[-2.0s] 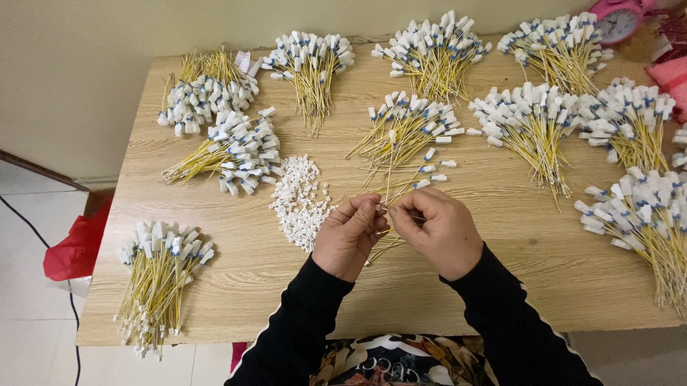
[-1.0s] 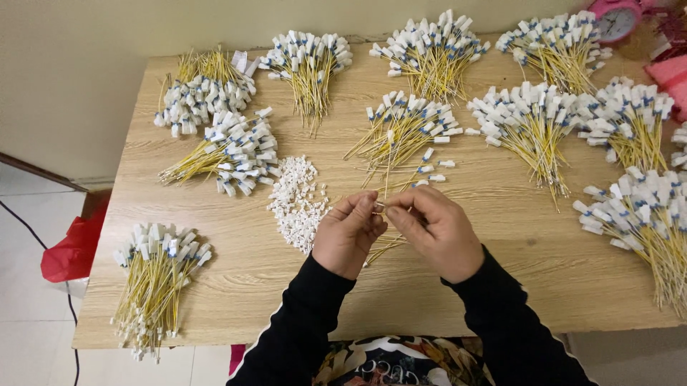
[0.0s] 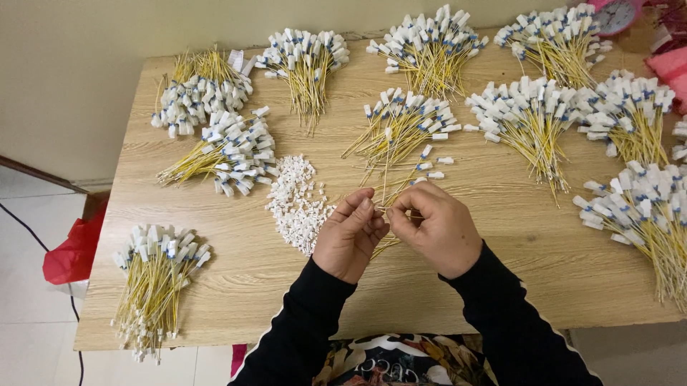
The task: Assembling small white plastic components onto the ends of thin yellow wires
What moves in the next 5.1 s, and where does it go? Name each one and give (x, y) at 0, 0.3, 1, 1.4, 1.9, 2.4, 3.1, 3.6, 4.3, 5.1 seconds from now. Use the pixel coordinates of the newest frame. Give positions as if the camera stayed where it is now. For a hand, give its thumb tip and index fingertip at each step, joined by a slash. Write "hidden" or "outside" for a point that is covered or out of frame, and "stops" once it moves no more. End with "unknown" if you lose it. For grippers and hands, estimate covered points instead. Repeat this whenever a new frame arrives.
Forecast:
yellow and white wire with blue-white plug: (408, 216) (409, 214) (411, 220) (398, 221) (379, 220) (399, 229) hidden hidden hidden hidden
yellow and white wire with blue-white plug: hidden hidden hidden hidden hidden hidden (406, 179) (403, 187) (397, 198) (399, 181)
small white plastic connector: (377, 208) (378, 207) (382, 211) (367, 212) (354, 215) hidden hidden hidden hidden hidden
left hand: (367, 203)/(371, 193) (371, 203)/(372, 193) (380, 210)/(378, 198) (365, 209)/(364, 196) (353, 218)/(350, 205) (369, 229)/(372, 223) (377, 215)/(375, 203) (402, 191)/(402, 190) (372, 195)/(371, 200) (324, 183)/(322, 182)
right hand: (390, 211)/(398, 216) (391, 210)/(399, 217) (396, 218)/(400, 223) (384, 220)/(384, 221) (361, 216)/(365, 224) (400, 207)/(399, 207) (430, 181)/(432, 177) (425, 189)/(422, 172) (379, 192)/(378, 192) (378, 177)/(378, 175)

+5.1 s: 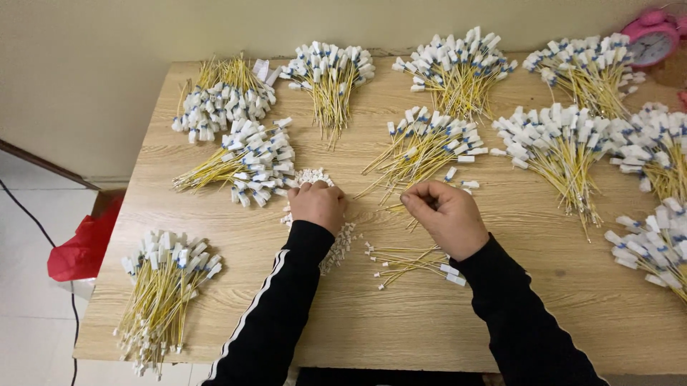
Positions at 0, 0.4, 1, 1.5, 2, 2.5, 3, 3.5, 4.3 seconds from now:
yellow and white wire with blue-white plug: (427, 204) (432, 204) (435, 204) (435, 205) (432, 207) (427, 209) (433, 210) (436, 212) (422, 253)
small white plastic connector: hidden (384, 189) (395, 195) (394, 196) (397, 197) (394, 200) (394, 201) (399, 204) hidden
left hand: (343, 199)/(340, 197) (379, 188)/(384, 178) (387, 193)/(396, 187) (387, 193)/(396, 187) (388, 193)/(396, 188) (387, 199)/(395, 193) (384, 197)/(393, 192) (391, 202)/(399, 195) (383, 242)/(384, 237)
right hand: (405, 197)/(405, 196) (407, 199)/(410, 196) (415, 197)/(416, 201) (417, 194)/(417, 201) (418, 198)/(419, 205) (404, 200)/(406, 203) (413, 201)/(415, 205) (419, 205)/(421, 212) (468, 199)/(470, 182)

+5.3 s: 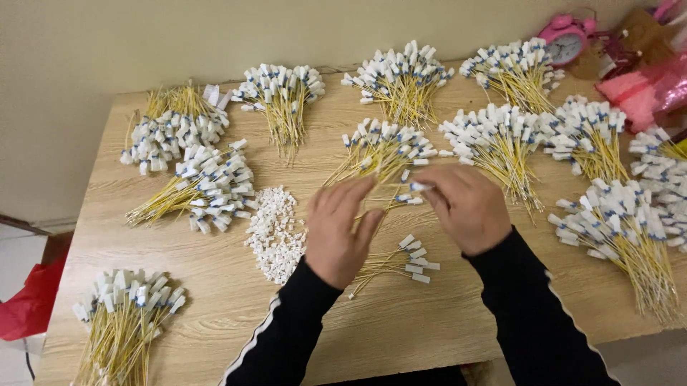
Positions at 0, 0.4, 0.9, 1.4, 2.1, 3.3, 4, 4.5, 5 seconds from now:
yellow and white wire with blue-white plug: (386, 186) (382, 203) (384, 215) (383, 232) (388, 220) (389, 212) (379, 221) stops
left hand: (382, 209)/(378, 179) (382, 208)/(387, 208) (361, 220)/(362, 218) (363, 230)/(364, 232) (309, 219)/(305, 217) (355, 221)/(356, 211) (339, 215)/(347, 206) (341, 216)/(349, 208) (348, 217)/(355, 208)
right hand: (422, 189)/(416, 181) (414, 201)/(406, 195) (374, 212)/(370, 206) (369, 230)/(368, 228) (367, 218)/(366, 219) (372, 211)/(370, 214) (364, 218)/(366, 223) stops

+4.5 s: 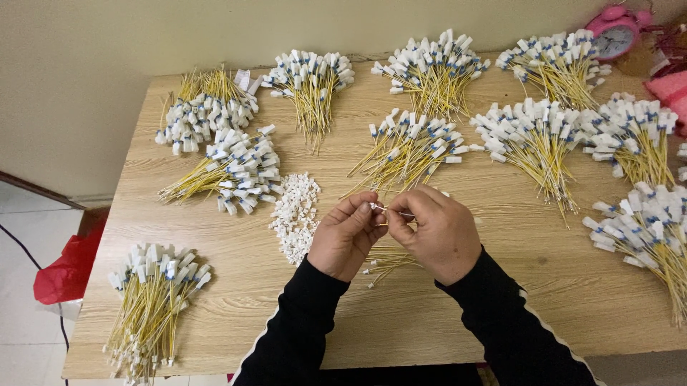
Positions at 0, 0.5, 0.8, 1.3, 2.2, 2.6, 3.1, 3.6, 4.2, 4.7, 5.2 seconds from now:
yellow and white wire with blue-white plug: (406, 213) (406, 214) (406, 215) (409, 215) (414, 218) (410, 220) (406, 251) hidden hidden hidden hidden
yellow and white wire with blue-white plug: hidden hidden hidden hidden hidden hidden (413, 198) (430, 192) (417, 214) (413, 215) (421, 218)
left hand: (367, 205)/(375, 198) (374, 206)/(382, 198) (367, 206)/(376, 197) (367, 206)/(374, 198) (372, 208)/(379, 199) (376, 211)/(383, 200) (366, 243)/(370, 241) (382, 234)/(384, 221) (432, 218)/(437, 215) (395, 220)/(398, 223) (373, 207)/(383, 206)
right hand: (391, 210)/(395, 214) (388, 208)/(394, 216) (386, 210)/(381, 209) (389, 212)/(393, 212) (396, 210)/(398, 218) (393, 208)/(395, 218) (447, 210)/(447, 195) (460, 199)/(459, 190) (444, 217)/(448, 195) (430, 208)/(426, 193) (406, 216)/(403, 216)

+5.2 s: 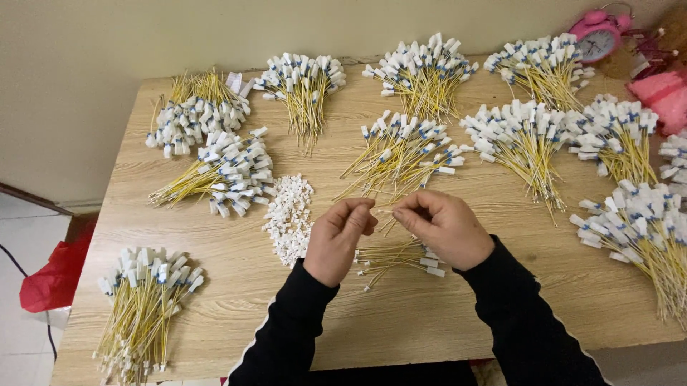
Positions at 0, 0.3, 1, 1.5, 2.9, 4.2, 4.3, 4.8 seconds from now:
left hand: (366, 206)/(375, 205) (377, 212)/(382, 212) (373, 210)/(380, 210) (374, 211)/(380, 206) (374, 212)/(381, 219) (337, 235)/(332, 225) (336, 229)/(330, 224) (363, 217)/(359, 207)
right hand: (398, 215)/(395, 215) (396, 214)/(394, 215) (395, 210)/(393, 217) (397, 214)/(396, 224) (388, 214)/(389, 216) (394, 220)/(392, 224) (393, 220)/(392, 224) (385, 222)/(385, 226)

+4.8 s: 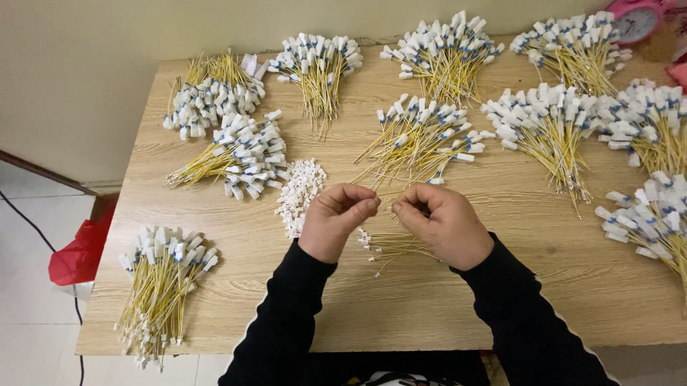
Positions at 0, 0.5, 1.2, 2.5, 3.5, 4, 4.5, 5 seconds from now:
yellow and white wire with blue-white plug: (421, 209) (420, 208) (422, 208) (412, 234) hidden hidden hidden hidden
yellow and white wire with blue-white plug: hidden hidden hidden (404, 188) (422, 191) (433, 190) (423, 207) (429, 203)
left hand: (377, 204)/(373, 193) (378, 209)/(380, 200) (380, 209)/(381, 201) (376, 240)/(377, 235) (433, 199)/(433, 164) (382, 204)/(382, 209) (397, 204)/(397, 204) (387, 203)/(394, 200)
right hand: (399, 209)/(399, 213) (398, 207)/(400, 210) (399, 207)/(404, 211) (452, 191)/(455, 184) (443, 191)/(434, 166) (487, 185)/(498, 146) (401, 205)/(394, 198) (410, 202)/(406, 199)

